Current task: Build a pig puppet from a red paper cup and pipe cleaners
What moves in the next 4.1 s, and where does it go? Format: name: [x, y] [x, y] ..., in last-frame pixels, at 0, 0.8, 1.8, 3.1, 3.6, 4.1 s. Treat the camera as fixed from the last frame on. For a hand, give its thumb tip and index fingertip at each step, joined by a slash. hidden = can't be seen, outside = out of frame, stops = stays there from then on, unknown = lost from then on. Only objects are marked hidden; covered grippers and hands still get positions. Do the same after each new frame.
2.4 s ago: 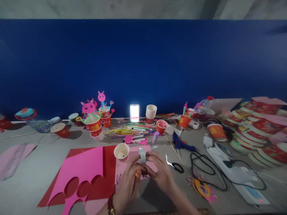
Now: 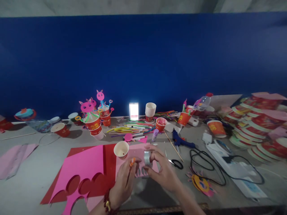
roll of clear tape: [147, 158] [148, 161] [148, 159] [143, 170] hidden hidden
bunch of orange pipe cleaners: [131, 165] [138, 164] [131, 163] [134, 171] [136, 173] [137, 173]
left hand: [134, 168]/[140, 162] [141, 163]/[142, 166] [136, 163]/[137, 166] [138, 155]/[141, 160] [141, 158]/[143, 164] [141, 158]/[143, 167]
right hand: [147, 166]/[152, 165] [146, 168]/[149, 167] [148, 164]/[151, 165] [156, 163]/[155, 167] [150, 161]/[149, 164] [146, 161]/[144, 165]

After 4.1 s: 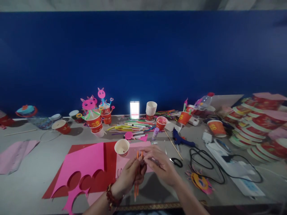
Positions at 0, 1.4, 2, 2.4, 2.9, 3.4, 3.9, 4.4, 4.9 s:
left hand: [142, 156]/[144, 165] [144, 160]/[146, 168] stops

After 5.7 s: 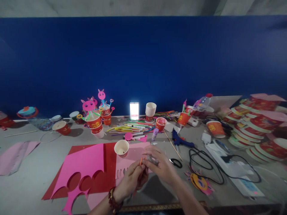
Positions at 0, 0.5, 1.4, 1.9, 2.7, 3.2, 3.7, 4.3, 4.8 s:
left hand: [144, 163]/[146, 171] [145, 162]/[145, 172] [144, 160]/[145, 171] [145, 159]/[144, 173] [144, 156]/[148, 169] [144, 157]/[148, 171] [144, 157]/[148, 169] [141, 157]/[149, 170] [141, 156]/[148, 170]

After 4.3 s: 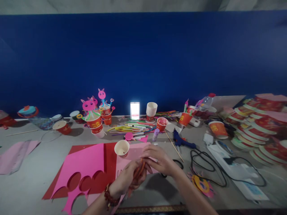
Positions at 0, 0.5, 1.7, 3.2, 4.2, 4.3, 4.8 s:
roll of clear tape: hidden hidden hidden [148, 160] [149, 161] [149, 160] [147, 154]
left hand: [142, 158]/[149, 172] [141, 157]/[148, 171] [142, 158]/[148, 172] [143, 158]/[146, 170] [144, 159]/[145, 170] [144, 159]/[143, 169] [144, 162]/[147, 173]
right hand: [145, 159]/[140, 159] [145, 159]/[141, 161] [144, 158]/[139, 157] [149, 160]/[149, 160] [149, 162]/[142, 157] [148, 162]/[142, 155] [149, 160]/[149, 158]

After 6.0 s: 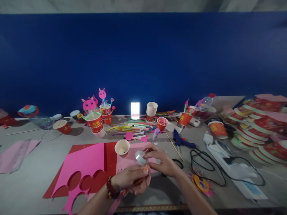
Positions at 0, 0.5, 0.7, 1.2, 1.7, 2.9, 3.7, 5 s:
roll of clear tape: [141, 158] [144, 147] [144, 147] [143, 154] [142, 160] [136, 154] [139, 168] [145, 169]
bunch of orange pipe cleaners: [141, 174] [139, 162] [138, 162] [141, 168] [141, 171] [135, 162] [136, 161] [139, 165]
left hand: [148, 169]/[148, 184] [145, 160]/[145, 163] [144, 159]/[144, 165] [145, 167]/[145, 174] [148, 170]/[148, 176] [137, 160]/[136, 167] [138, 157]/[138, 165] [140, 156]/[141, 164]
right hand: [148, 165]/[143, 159] [149, 155]/[146, 150] [148, 155]/[146, 150] [147, 162]/[144, 156] [147, 160]/[145, 163] [144, 156]/[140, 150] [145, 161]/[143, 166] [145, 161]/[146, 168]

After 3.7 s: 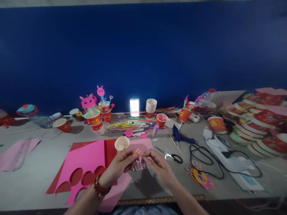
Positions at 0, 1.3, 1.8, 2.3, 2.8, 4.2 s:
roll of clear tape: [139, 164] [145, 164] hidden hidden hidden [146, 164]
bunch of orange pipe cleaners: [136, 156] [138, 161] [139, 163] [138, 164] [138, 165] [139, 162]
left hand: [138, 153]/[137, 160] [139, 152]/[140, 160] [140, 154]/[140, 164] [142, 155]/[140, 167] [140, 154]/[141, 165] [145, 159]/[142, 165]

